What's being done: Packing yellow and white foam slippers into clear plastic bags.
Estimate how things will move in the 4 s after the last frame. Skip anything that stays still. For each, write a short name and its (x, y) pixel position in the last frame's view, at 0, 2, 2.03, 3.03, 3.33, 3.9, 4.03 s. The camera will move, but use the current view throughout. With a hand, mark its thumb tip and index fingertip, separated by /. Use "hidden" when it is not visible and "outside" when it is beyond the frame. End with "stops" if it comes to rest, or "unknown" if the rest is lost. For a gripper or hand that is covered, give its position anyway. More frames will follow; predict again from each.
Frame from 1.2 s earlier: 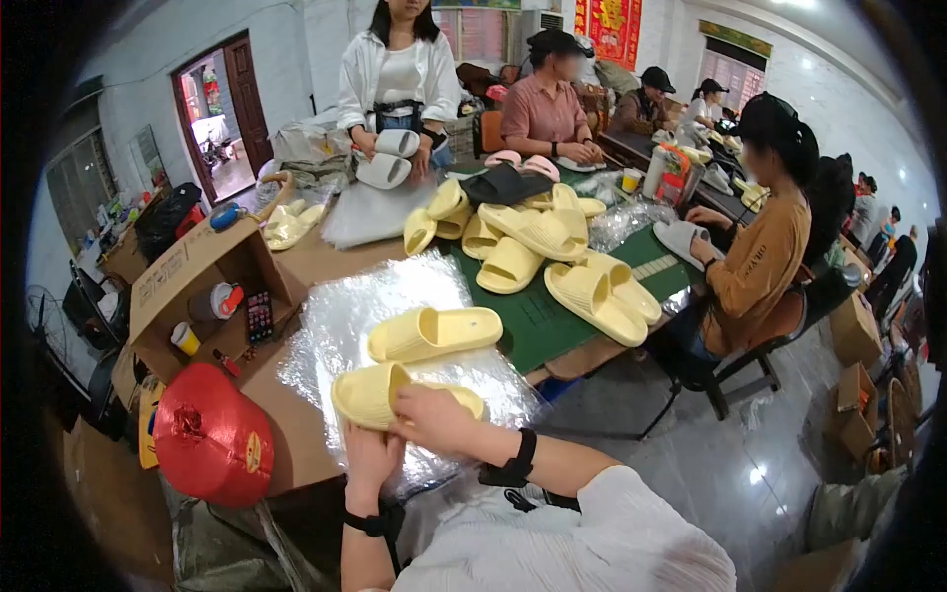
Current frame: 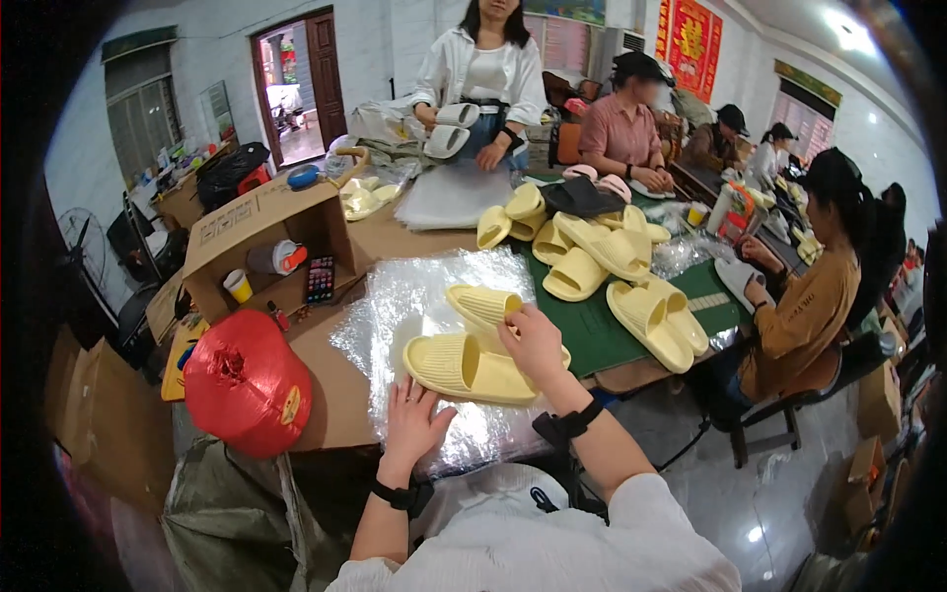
pair of yellow foam slippers: (481, 348) (462, 374) (467, 370) (625, 378) (545, 427) (536, 435) (538, 442)
left hand: (452, 411)/(440, 386) (462, 402)/(441, 378) (461, 402)/(441, 378) (470, 407)/(468, 382) (467, 384)/(468, 369) (460, 386)/(468, 365) (457, 381)/(467, 364)
right hand: (501, 327)/(507, 326) (462, 368)/(485, 370) (470, 364)/(492, 365) (641, 382)/(641, 377) (576, 429)/(573, 409) (547, 447)/(558, 439) (551, 452)/(559, 441)

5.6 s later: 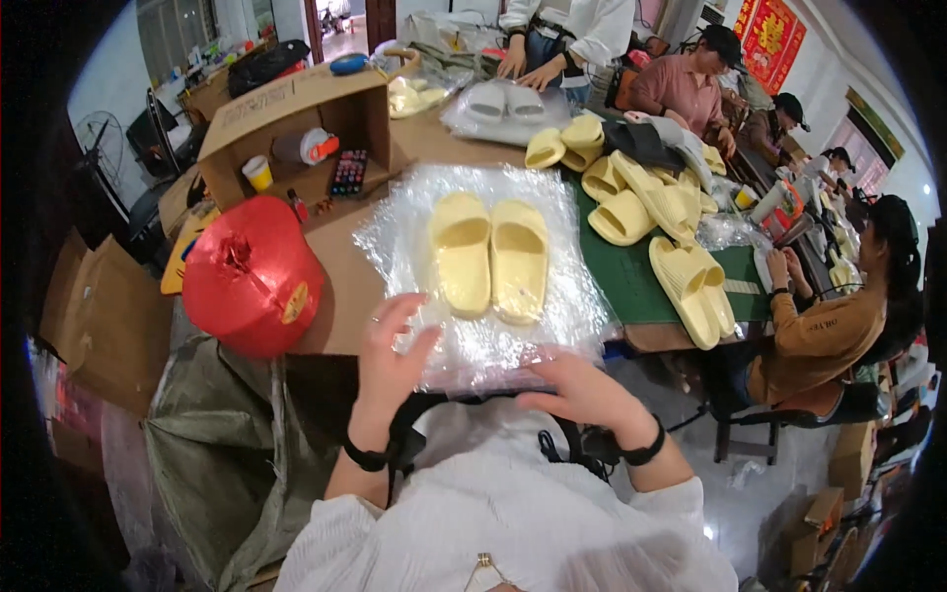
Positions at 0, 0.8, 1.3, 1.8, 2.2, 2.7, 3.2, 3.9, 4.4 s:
pair of yellow foam slippers: (488, 256) (488, 256) (496, 259) (495, 263) (495, 263) (496, 262) (497, 261) (508, 242) (535, 265)
clear plastic bag: (491, 274) (491, 276) (496, 272) (495, 269) (489, 266) (487, 261) (489, 258) (508, 245) (536, 268)
left hand: (430, 330)/(429, 306) (411, 348)/(409, 346) (400, 325)/(402, 323) (415, 350)/(418, 344) (488, 324)/(489, 281) (466, 320)/(447, 281) (473, 307)/(441, 290) (474, 317)/(467, 282) (484, 353)/(479, 308)
right hand: (528, 389)/(519, 354) (595, 332)/(592, 322) (615, 306)/(612, 302) (586, 332)/(595, 325) (508, 334)/(520, 285) (525, 325)/(534, 286) (524, 325)/(533, 288) (563, 320)/(601, 280) (550, 334)/(563, 309)

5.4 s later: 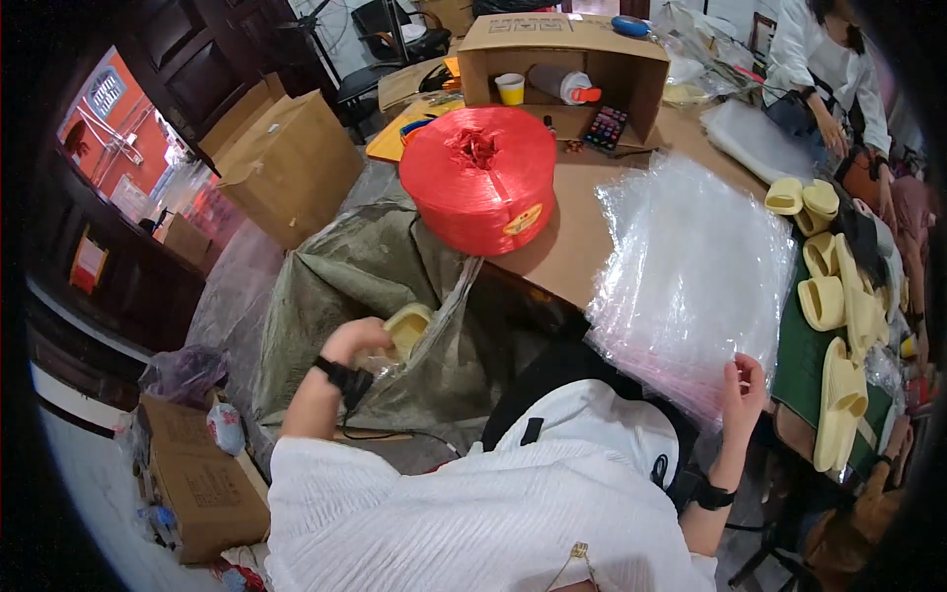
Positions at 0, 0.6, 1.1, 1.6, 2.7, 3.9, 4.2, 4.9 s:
pair of yellow foam slippers: (840, 400) (840, 400) (840, 400) (840, 400) (805, 405) (789, 441) (794, 445) (719, 425)
left hand: (389, 348)/(384, 340) (452, 351)/(450, 350) (405, 327)/(403, 327) (633, 371)/(662, 330) (660, 346)/(672, 311) (671, 383)/(694, 351) (686, 333)/(694, 325) (707, 355)/(728, 339)
right hand: (729, 366)/(736, 358) (718, 370)/(725, 363) (708, 372)/(724, 350) (690, 379)/(713, 350) (805, 409)/(813, 419) (789, 448)/(804, 432) (793, 455)/(809, 440) (717, 437)/(732, 417)

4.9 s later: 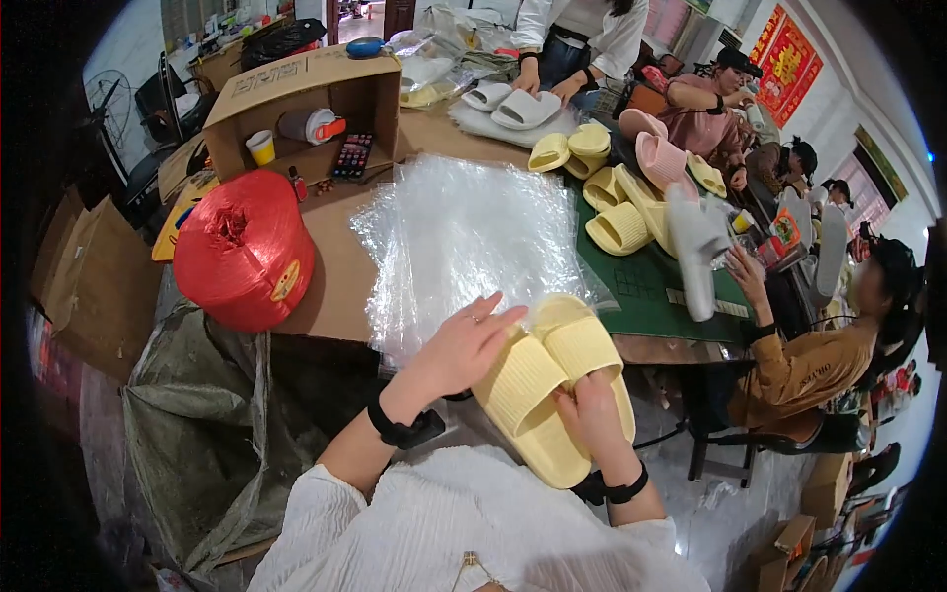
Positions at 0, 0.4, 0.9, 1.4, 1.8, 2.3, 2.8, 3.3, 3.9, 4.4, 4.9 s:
pair of yellow foam slippers: (555, 385) (517, 315) (485, 259) (484, 262) (484, 262) (486, 271) (501, 263) (487, 274) (484, 254) (488, 253) (195, 240)
clear plastic bag: (485, 263) (487, 273) (481, 267) (482, 271) (487, 274) (487, 274) (503, 263) (486, 270) (484, 254) (487, 250) (187, 244)
left hand: (503, 333)/(520, 310) (529, 380)/(561, 356) (473, 367)/(501, 350) (408, 311)/(395, 318) (412, 334)/(403, 330) (398, 337)/(399, 336) (393, 310)/(394, 307) (427, 317)/(404, 308) (446, 312)/(439, 304) (472, 333)/(473, 312) (216, 344)/(198, 320)
right hand: (561, 395)/(566, 371) (522, 329)/(525, 322) (479, 254)/(501, 244) (591, 391)/(579, 393) (571, 326)/(571, 330) (585, 337)/(580, 334) (606, 302)/(603, 295) (551, 325)/(564, 315) (543, 341)/(574, 303) (526, 340)/(565, 311) (531, 341)/(549, 304)

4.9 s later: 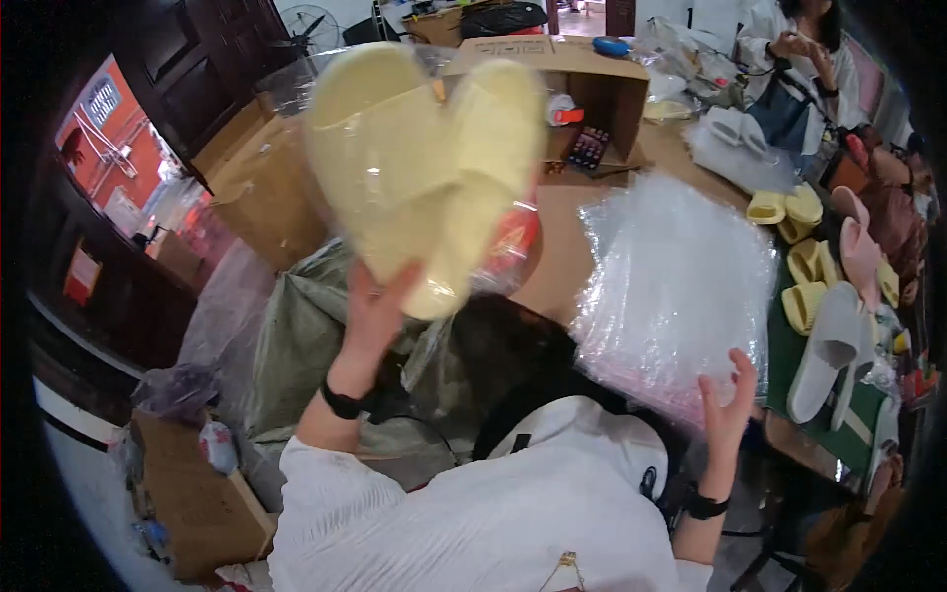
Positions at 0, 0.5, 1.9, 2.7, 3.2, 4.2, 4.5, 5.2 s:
pair of yellow foam slippers: (426, 170) (393, 344) hidden hidden hidden hidden hidden hidden
pair of white foam slippers: (832, 352) (832, 352) (832, 352) (832, 352) (832, 352) (832, 352) (839, 360) (788, 252)
clear plastic bag: (426, 170) (392, 347) hidden hidden hidden hidden hidden hidden
green woven sack: (333, 355) (333, 355) (333, 355) (367, 310) (358, 330) (457, 356) stops
left hand: (419, 270)/(405, 243) (374, 371)/(377, 359) (421, 314)/(441, 317) (365, 275)/(391, 281) (425, 365)/(431, 363) (638, 377)/(667, 340) (651, 374)/(663, 334) (651, 374)/(663, 334)
right hand: (703, 383)/(732, 354) (694, 382)/(718, 358) (699, 382)/(720, 358) (695, 381)/(716, 358) (696, 380)/(717, 357) (708, 372)/(736, 352) (816, 338)/(822, 342) (793, 242)/(791, 239)

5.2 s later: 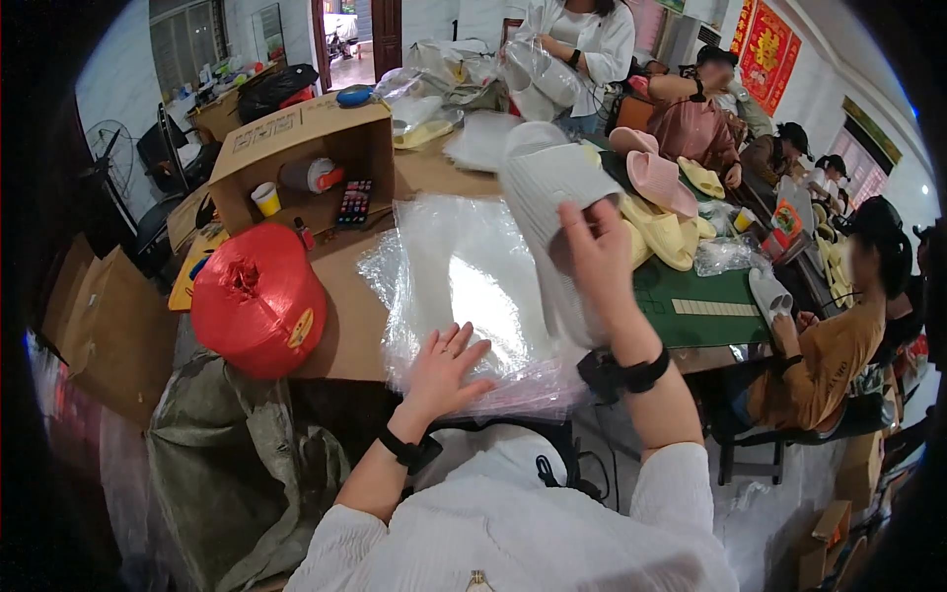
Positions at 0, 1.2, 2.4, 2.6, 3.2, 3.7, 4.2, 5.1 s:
pair of white foam slippers: (559, 222) (483, 307) (665, 356) (667, 365) (638, 375) (575, 414) (522, 342) (492, 297)
clear plastic bag: (473, 299) (473, 299) (473, 299) (493, 302) (493, 303) (494, 296) (490, 305) (488, 312)
left hand: (491, 383)/(484, 343) (491, 387)/(483, 352) (504, 381)/(495, 344) (508, 393)/(505, 355) (497, 371)/(499, 359) (504, 351)/(507, 345) (530, 379)/(541, 369) (446, 395)/(435, 345)
right hand: (563, 209)/(563, 207) (479, 309)/(495, 283) (679, 369)/(686, 350) (679, 378)/(689, 359) (652, 385)/(664, 362) (588, 419)/(599, 412) (528, 358)/(541, 343) (524, 405)/(523, 389)

